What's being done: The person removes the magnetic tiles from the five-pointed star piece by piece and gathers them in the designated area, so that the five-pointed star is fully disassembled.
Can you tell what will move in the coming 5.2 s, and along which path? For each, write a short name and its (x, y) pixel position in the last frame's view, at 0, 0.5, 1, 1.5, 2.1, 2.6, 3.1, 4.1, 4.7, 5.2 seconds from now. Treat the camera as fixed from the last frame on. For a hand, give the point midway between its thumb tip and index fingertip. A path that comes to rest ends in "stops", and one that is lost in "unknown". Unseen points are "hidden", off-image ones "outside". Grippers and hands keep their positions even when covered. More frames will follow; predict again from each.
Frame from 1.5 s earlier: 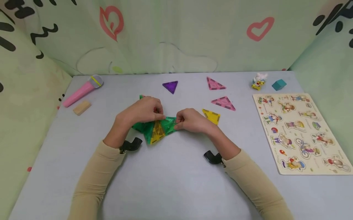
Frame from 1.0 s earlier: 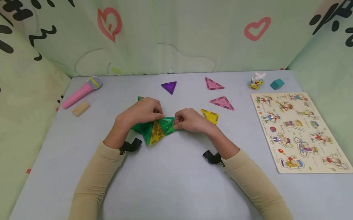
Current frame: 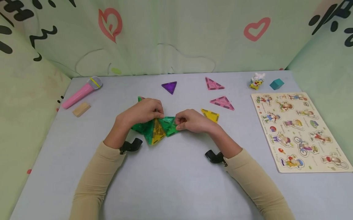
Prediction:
green triangular magnetic tile: (171, 127) (177, 127) (188, 115) (208, 118) (217, 127) (216, 128) (212, 128) stops
yellow triangular magnetic tile: (211, 116) (214, 114) hidden hidden (234, 116) (237, 121) (240, 125) stops
small teal triangular magnetic tile: (164, 123) (164, 123) (166, 124) (166, 124) (166, 124) (166, 124) (166, 124) (165, 125) (168, 123) (182, 109)
right hand: (182, 127) (191, 126) (202, 117) (220, 120) (229, 133) (223, 129) (192, 126) (174, 121) (178, 119) (192, 106)

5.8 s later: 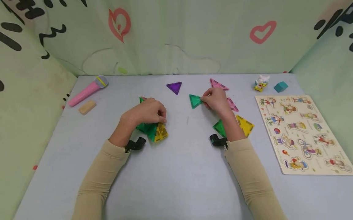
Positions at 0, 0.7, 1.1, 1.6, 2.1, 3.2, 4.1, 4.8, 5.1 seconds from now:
partial magnetic tile star: (147, 125) (147, 125) (150, 118) (146, 117) (145, 119) (145, 117) (146, 117) stops
left hand: (169, 121) (167, 121) (163, 121) (155, 135) (159, 142) stops
right hand: (206, 98) (182, 120) (171, 127) (167, 126) (165, 124) (167, 126) (168, 130) (168, 141) (169, 141)

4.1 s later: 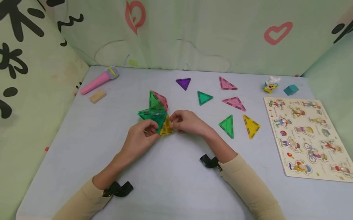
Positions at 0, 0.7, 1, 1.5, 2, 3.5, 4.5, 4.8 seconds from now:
yellow triangular magnetic tile: (167, 127) (168, 128) (167, 128) (173, 123) (183, 116) (228, 153) stops
right hand: (175, 124) (175, 135) (175, 135) (182, 130) (192, 123) (234, 155) (227, 153) (208, 150)

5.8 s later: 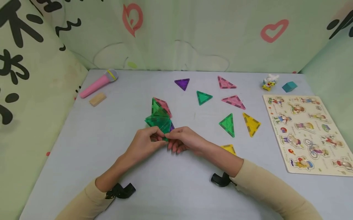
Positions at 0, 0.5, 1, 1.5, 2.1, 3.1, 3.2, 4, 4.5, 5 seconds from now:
large teal triangular magnetic tile: (164, 126) (164, 129) (171, 135) (193, 141) (227, 144) (220, 144) (219, 145) (218, 143) (222, 142) (252, 148)
purple triangular magnetic tile: (172, 127) (172, 127) (176, 129) (195, 134) hidden hidden hidden (210, 152) (206, 151) (203, 151)
left hand: (171, 140) (169, 136) (168, 136) (168, 137) (169, 137) (169, 138) (169, 139) (209, 150) (207, 148) (205, 147)
right hand: (172, 140) (174, 140) (184, 140) (207, 143) (240, 137) (231, 136) (230, 137) (229, 137) (232, 136) (253, 137)

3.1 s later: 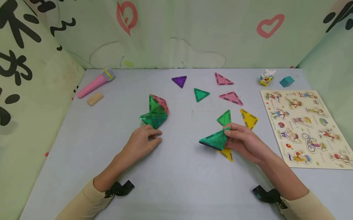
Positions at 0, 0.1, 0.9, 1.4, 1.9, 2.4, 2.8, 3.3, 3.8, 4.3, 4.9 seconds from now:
large teal triangular magnetic tile: (216, 141) (215, 141) (214, 140) (218, 139) (248, 145) (249, 150) stops
purple triangular magnetic tile: hidden hidden (208, 148) (203, 148) (201, 147) (201, 145) (198, 132) (203, 123) (202, 123) (196, 126) (196, 126)
left hand: (167, 136) (167, 137) (207, 147) (204, 145) (202, 144) (201, 143) (200, 129) (204, 118) (201, 118) (167, 105) (157, 107)
right hand: (228, 132) (227, 133) (226, 133) (229, 132) (250, 133) (248, 141) (249, 141) (248, 140) (244, 133) (222, 124) (188, 111)

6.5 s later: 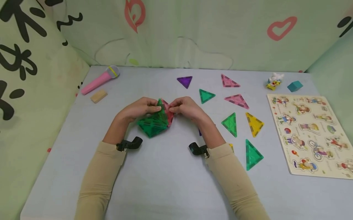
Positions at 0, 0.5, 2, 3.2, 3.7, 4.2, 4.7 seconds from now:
pink triangular magnetic tile: (168, 111) (169, 111) (153, 87) (147, 88) stops
right hand: (174, 109) (176, 107) (163, 85) (163, 89) (166, 105) (171, 110) (172, 115)

